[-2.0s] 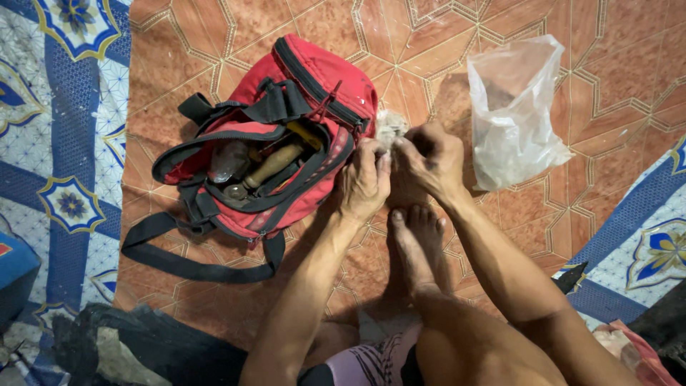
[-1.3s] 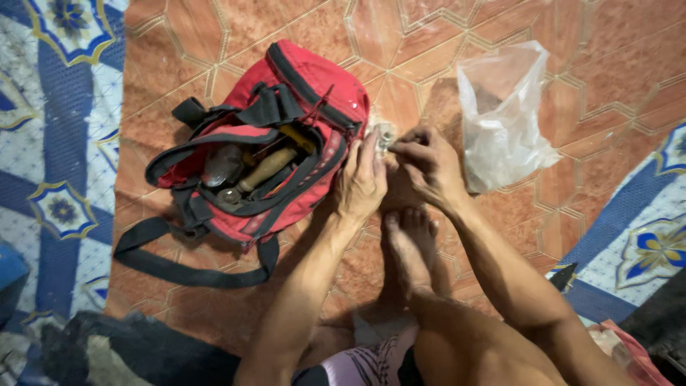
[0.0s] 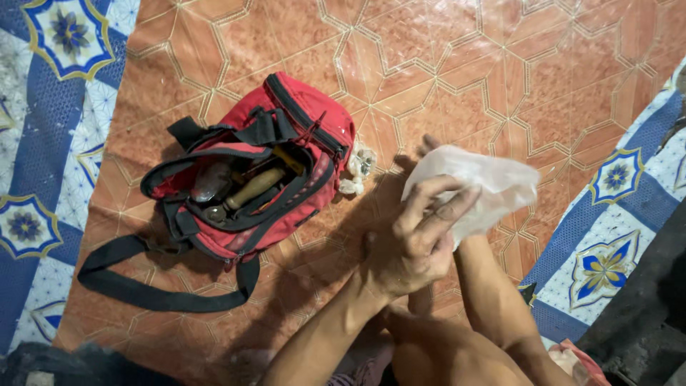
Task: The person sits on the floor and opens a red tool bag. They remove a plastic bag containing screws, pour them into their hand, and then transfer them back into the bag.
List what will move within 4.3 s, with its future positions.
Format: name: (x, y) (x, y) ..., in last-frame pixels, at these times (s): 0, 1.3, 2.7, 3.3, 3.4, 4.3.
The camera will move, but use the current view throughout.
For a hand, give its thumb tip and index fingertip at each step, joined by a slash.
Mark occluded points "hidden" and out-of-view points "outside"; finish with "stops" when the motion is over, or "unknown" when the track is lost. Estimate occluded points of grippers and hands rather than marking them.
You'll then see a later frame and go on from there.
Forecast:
large translucent plastic bag: (474, 191) (494, 196) (495, 192) (487, 197) (489, 197) (495, 201)
small crumpled clear bag of screws: hidden (495, 213) (386, 154) (345, 157) (345, 157) (347, 151)
left hand: (442, 227)/(479, 190) (483, 232)/(470, 208) (360, 157)/(371, 143) (326, 156)/(378, 149) (325, 155)/(378, 148) (339, 155)/(382, 151)
right hand: (432, 171)/(426, 152) (491, 164)/(486, 143) (498, 157)/(479, 141) (504, 155)/(483, 140) stops

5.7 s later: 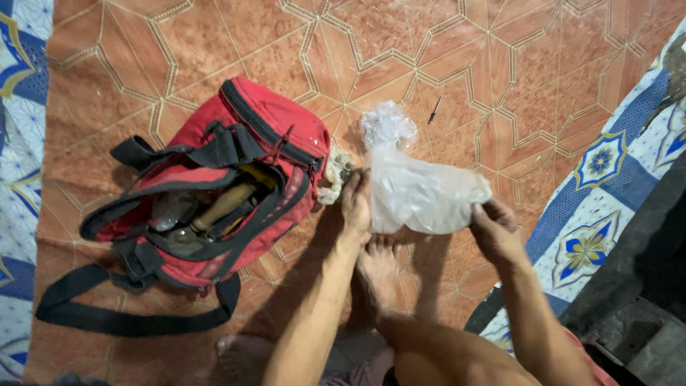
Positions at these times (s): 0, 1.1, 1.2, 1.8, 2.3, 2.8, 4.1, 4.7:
large translucent plastic bag: (423, 195) (470, 231) (483, 228) (472, 183) stops
handful of metal screws: hidden hidden (388, 189) (380, 189) (374, 200) (370, 217) (368, 226) (367, 225)
tiny bluish clear packet: hidden hidden hidden (371, 190) (364, 206) (357, 220) (351, 230) (353, 226)
left hand: (367, 175)/(371, 166) (388, 162)/(402, 164) (384, 163)/(400, 166) (361, 165)/(395, 154) (352, 185)/(388, 166) (350, 192)/(388, 178) (346, 197)/(377, 190) (342, 186)/(368, 189)
right hand: (474, 201)/(470, 184) (559, 248)/(555, 176) (575, 234)/(570, 170) (557, 158)/(572, 148) (399, 188)/(399, 168) (386, 204)/(390, 196) (417, 190)/(405, 183) (373, 210)/(366, 201)

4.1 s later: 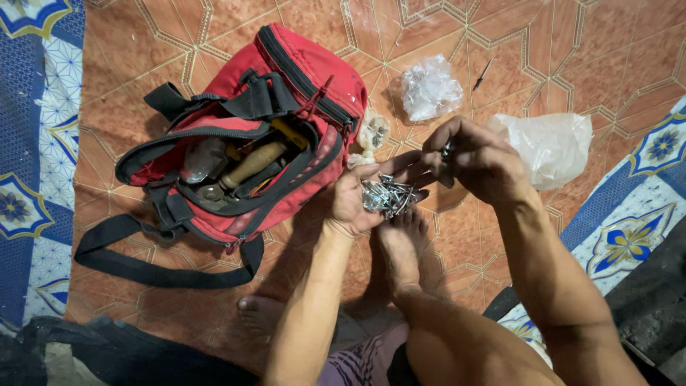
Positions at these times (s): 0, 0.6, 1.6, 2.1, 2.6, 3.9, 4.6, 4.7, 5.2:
handful of metal screws: (392, 196) (391, 195) (389, 190) (394, 187) (393, 187) (392, 175) stops
left hand: (372, 163)/(406, 159) (368, 152)/(396, 157) (365, 151)/(422, 138) (366, 151)/(422, 137) (365, 152)/(419, 135) (359, 145)/(415, 123) (361, 153)/(419, 126) stops
right hand: (454, 158)/(441, 151) (401, 178)/(395, 168) (407, 189)/(409, 179) (425, 179)/(440, 175) (493, 189)/(474, 195) (418, 209)/(417, 193) (407, 193)/(406, 171) (406, 193)/(403, 172) (407, 195)/(409, 180)

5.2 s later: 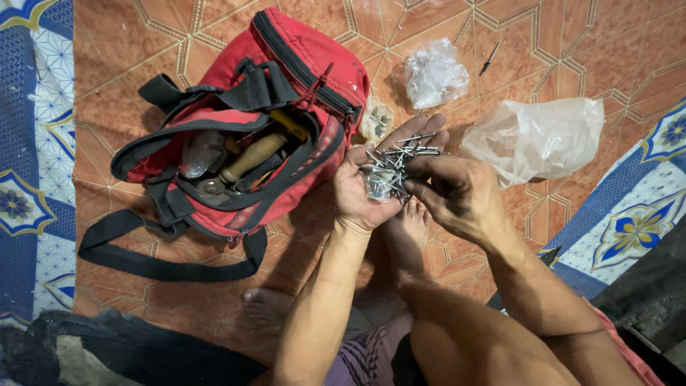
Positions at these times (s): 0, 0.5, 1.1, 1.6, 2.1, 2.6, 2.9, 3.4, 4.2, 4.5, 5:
tiny bluish clear packet: (379, 183) (375, 180) (398, 180) (443, 151) (446, 139) (457, 137) (428, 142) (428, 132) (432, 131) (427, 128) (425, 128)
left hand: (363, 145)/(426, 118) (360, 144)/(414, 108) (364, 145)/(419, 106) (362, 143)/(424, 107) (364, 140)/(424, 106) (361, 137)/(424, 112) (364, 139)/(428, 114) (366, 142)/(426, 110) (363, 144)/(426, 112) (362, 145)/(427, 106) (361, 143)/(422, 105)
right hand: (410, 187)/(413, 172) (445, 202)/(452, 185) (412, 183)/(407, 169) (466, 141)/(452, 154) (471, 136)/(471, 157) (482, 138)/(461, 141) (453, 133)/(460, 125) (415, 179)/(423, 164) (400, 197)/(401, 188) (399, 197)/(402, 178) (423, 201)/(426, 196)

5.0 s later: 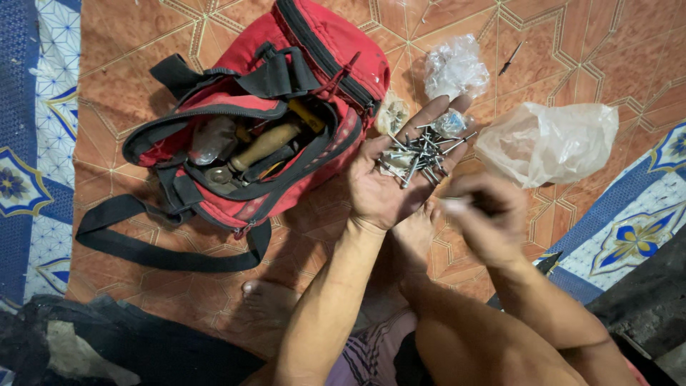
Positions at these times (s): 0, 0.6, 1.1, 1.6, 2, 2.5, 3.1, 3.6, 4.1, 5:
handful of metal screws: (418, 154) (420, 146) (418, 158) (422, 162) (424, 159) (421, 166) (426, 166) (425, 167) (402, 183) (415, 166)
tiny bluish clear packet: (450, 124) (460, 127) (457, 131) (459, 135) (456, 135) (459, 131) (464, 133) (463, 134) (463, 131) (459, 130)
left hand: (383, 137)/(447, 99) (392, 143)/(455, 111) (386, 141)/(454, 108) (389, 145)/(455, 108) (386, 141)/(450, 107) (384, 143)/(456, 106) (385, 138)/(461, 109) (386, 133)/(462, 110) (381, 128)/(465, 115) (377, 125)/(456, 109)
right hand: (444, 201)/(447, 196) (411, 176)/(412, 157) (466, 172)/(449, 158) (404, 230)/(390, 212) (411, 213)/(413, 168) (429, 200)/(427, 184) (436, 200)/(441, 189) (450, 193)/(449, 180) (411, 180)/(408, 166) (423, 210)/(415, 184)

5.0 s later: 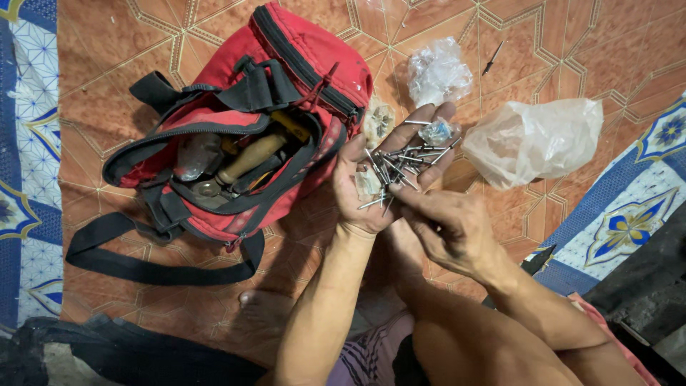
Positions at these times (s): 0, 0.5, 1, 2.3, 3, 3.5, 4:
large translucent plastic bag: (533, 140) (533, 140) (521, 143) (502, 156) (518, 150) (535, 145) (538, 146)
small crumpled clear bag of screws: (437, 73) (437, 73) (437, 73) (437, 73) (452, 50) (474, 193) (483, 176)
handful of metal screws: (397, 169) (389, 169) (391, 164) hidden (476, 148) hidden hidden
left hand: (356, 132)/(433, 112) (352, 128)/(422, 106) (360, 126)/(427, 102) (473, 183)/(475, 163) (441, 66)/(425, 28) (461, 190)/(472, 154) (470, 176)/(480, 159)
right hand: (408, 212)/(398, 187) (529, 156)/(553, 151) (551, 149)/(556, 159) (516, 192)/(518, 191) (541, 177)/(544, 178) (540, 177)/(543, 182) (528, 196)/(528, 196)

